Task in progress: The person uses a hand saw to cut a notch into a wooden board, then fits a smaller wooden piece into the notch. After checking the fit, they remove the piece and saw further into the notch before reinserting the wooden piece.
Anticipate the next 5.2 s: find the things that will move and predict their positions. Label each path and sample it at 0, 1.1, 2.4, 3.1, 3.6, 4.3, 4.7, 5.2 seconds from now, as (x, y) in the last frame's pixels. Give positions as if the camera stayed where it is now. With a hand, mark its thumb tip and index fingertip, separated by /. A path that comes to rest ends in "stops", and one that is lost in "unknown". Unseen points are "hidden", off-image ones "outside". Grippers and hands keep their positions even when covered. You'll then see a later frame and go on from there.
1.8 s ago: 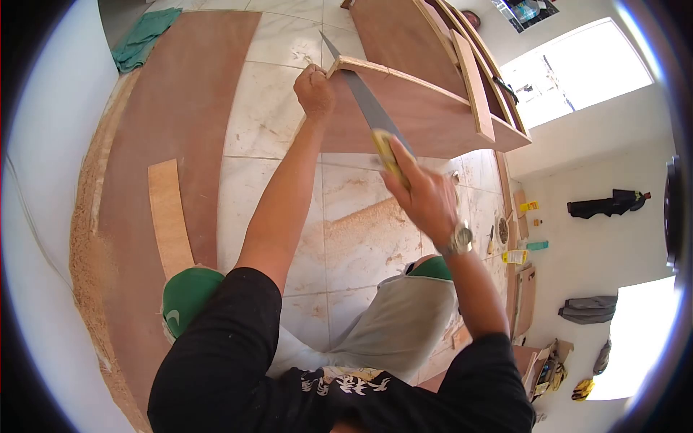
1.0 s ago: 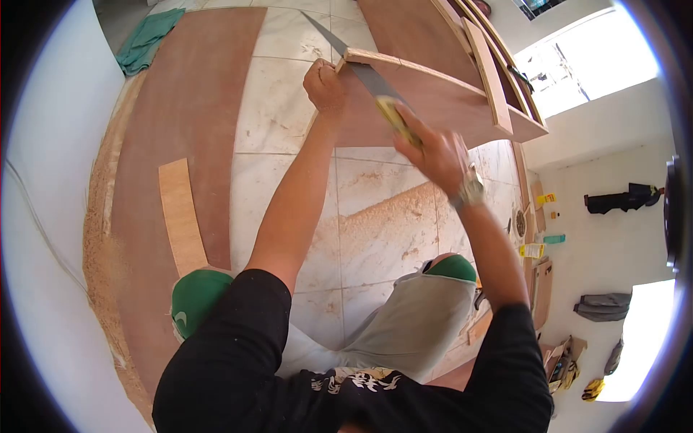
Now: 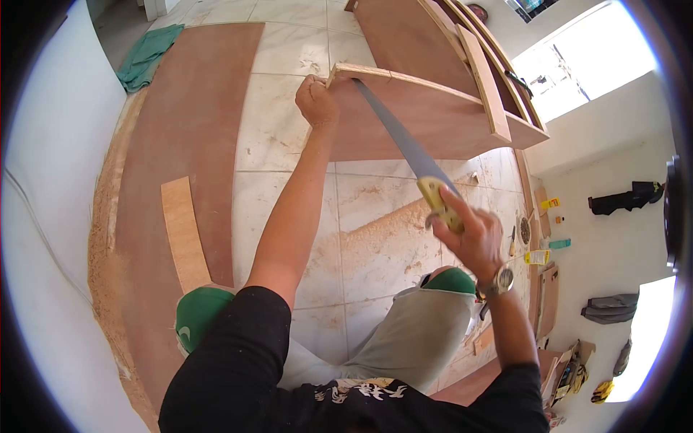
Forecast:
hand saw with yellow handle: (414, 157) (405, 167) (326, 74) (394, 130) (375, 109) (406, 158) (373, 112) (396, 130)
right hand: (428, 211)/(434, 178) (411, 231)/(422, 197) (358, 128)/(364, 101) (415, 190)/(420, 160) (396, 164)/(401, 135) (419, 226)/(430, 193) (386, 168)/(396, 140) (412, 191)/(418, 163)

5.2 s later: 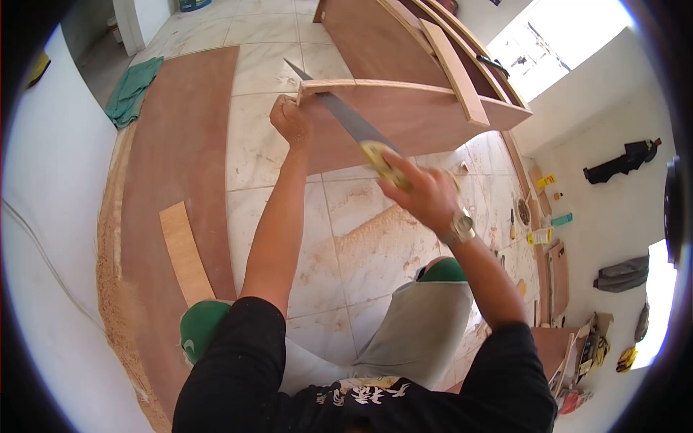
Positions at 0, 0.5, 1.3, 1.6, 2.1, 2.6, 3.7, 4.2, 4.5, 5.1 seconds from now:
hand saw with yellow handle: (360, 130) (309, 94) (371, 171) (321, 106) (311, 97) (303, 91) (332, 104) (357, 116) (363, 124) (344, 112)
left hand: (290, 105)/(296, 109) (292, 103)/(301, 102) (327, 110)/(319, 89) (327, 107)/(323, 92) (319, 105)/(321, 95) (324, 109)/(322, 94) stops
right hand: (384, 185)/(386, 157) (333, 135)/(338, 109) (385, 232)/(395, 196) (343, 155)/(351, 126) (341, 142)/(347, 115) (332, 125)/(333, 100) (359, 138)/(362, 115) (384, 154)/(385, 131) (385, 167)/(389, 143) (365, 159)/(369, 129)

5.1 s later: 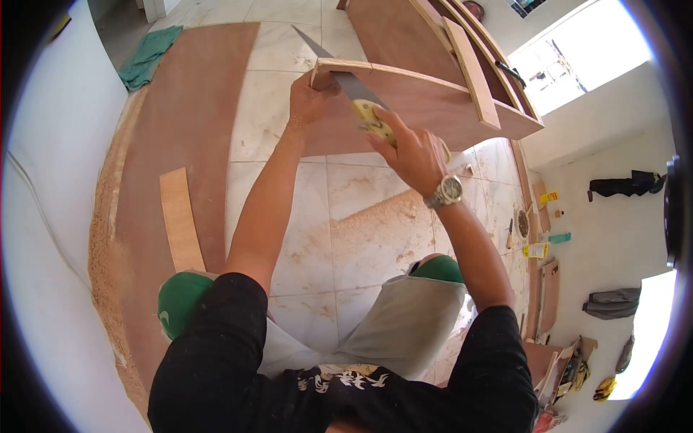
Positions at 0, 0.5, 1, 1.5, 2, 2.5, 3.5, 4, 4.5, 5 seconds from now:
hand saw with yellow handle: (356, 92) (331, 72) (332, 74) (329, 74) (386, 116) (411, 146) (360, 87) (329, 64) (338, 69) (360, 85)
right hand: (372, 140)/(379, 112) (347, 111)/(353, 90) (353, 108)/(356, 85) (357, 105)/(361, 83) (409, 162)/(415, 138) (424, 189)/(432, 163) (378, 132)/(383, 109) (344, 100)/(351, 78) (355, 107)/(363, 84) (377, 124)/(383, 101)

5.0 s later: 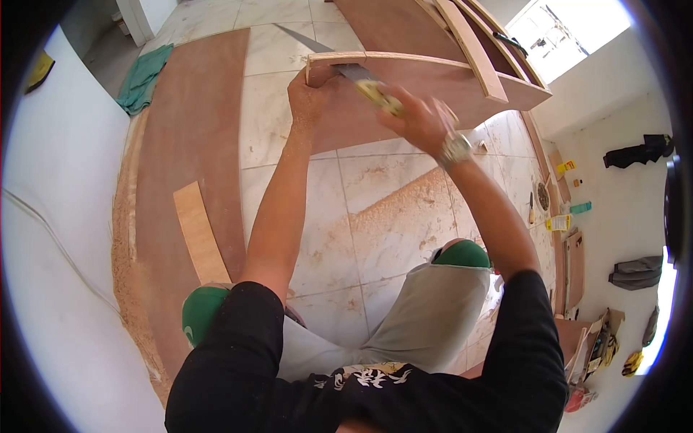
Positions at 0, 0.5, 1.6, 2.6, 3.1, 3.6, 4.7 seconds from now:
hand saw with yellow handle: (356, 76) (370, 83) (371, 82) (422, 158) (368, 86) (376, 88) (376, 82)
left hand: (338, 81)/(331, 68) (340, 82)/(333, 69) (343, 82)/(335, 70) (357, 90)/(346, 78) (340, 77)/(333, 70) (353, 78)/(344, 78) (359, 80)/(349, 79)
right hand: (380, 113)/(383, 89) (398, 125)/(401, 101) (402, 122)/(404, 98) (429, 219)/(440, 185) (379, 137)/(390, 110) (391, 133)/(402, 107) (385, 120)/(396, 99)

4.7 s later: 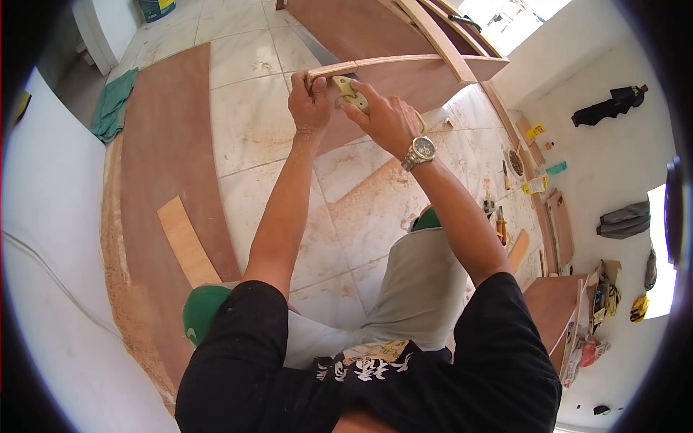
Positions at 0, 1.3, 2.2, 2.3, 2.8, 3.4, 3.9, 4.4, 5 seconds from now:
hand saw with yellow handle: (338, 74) (404, 148) (356, 84) (363, 94) (352, 80) (400, 130) (380, 144) (375, 137) (406, 131)
small wooden offcut strip: hidden (338, 73) (342, 73) (341, 73) (342, 71) (310, 59) (315, 86) hidden hidden
left hand: (322, 75)/(312, 75) (329, 77)/(321, 79) (332, 80)/(325, 78) (332, 80)/(325, 78) (330, 77)/(324, 80) (300, 68)/(304, 73) (299, 79)/(311, 85) (305, 78)/(311, 96) (305, 79)/(318, 87)
right hand: (350, 106)/(358, 87) (415, 207)/(427, 177) (364, 119)/(376, 100) (372, 138)/(383, 117) (361, 114)/(372, 93) (419, 183)/(427, 159) (399, 209)/(408, 175) (387, 192)/(396, 161) (436, 166)/(424, 170)

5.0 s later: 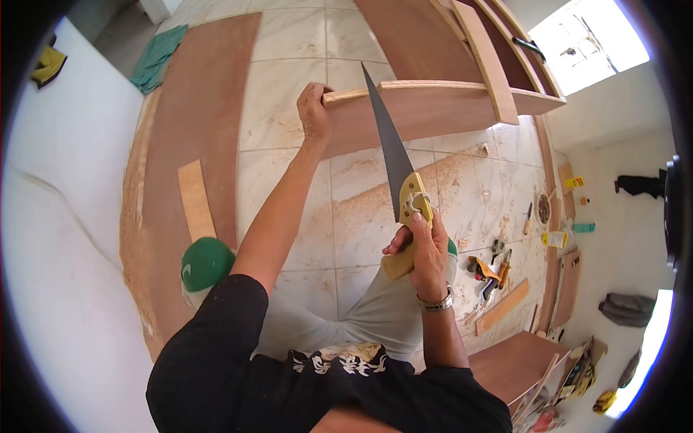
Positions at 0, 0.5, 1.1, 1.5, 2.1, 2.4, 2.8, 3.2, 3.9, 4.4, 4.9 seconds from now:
hand saw with yellow handle: (398, 168) (412, 184) (393, 161) (379, 157) (378, 130) (388, 161) (387, 160) (380, 147) (370, 109) (376, 149) (368, 124)
small wooden offcut strip: hidden hidden (352, 89) (339, 82) (346, 89) (349, 87) (341, 88) stops
left hand: (319, 86)/(332, 95) (349, 112)/(340, 93) (354, 115)/(345, 110) (357, 115)/(346, 108) (359, 112)/(348, 108) (355, 111)/(347, 106) (354, 108)/(346, 102) (355, 117)/(348, 109) stops
right hand: (416, 214)/(406, 213) (429, 224)/(422, 230) (408, 204)/(404, 211) (390, 195)/(386, 207) (394, 167)/(389, 176) (400, 198)/(395, 208) (399, 195)/(395, 206) (393, 183)/(390, 194) (383, 136)/(380, 148) (390, 174)/(384, 185) (379, 156)/(375, 169)

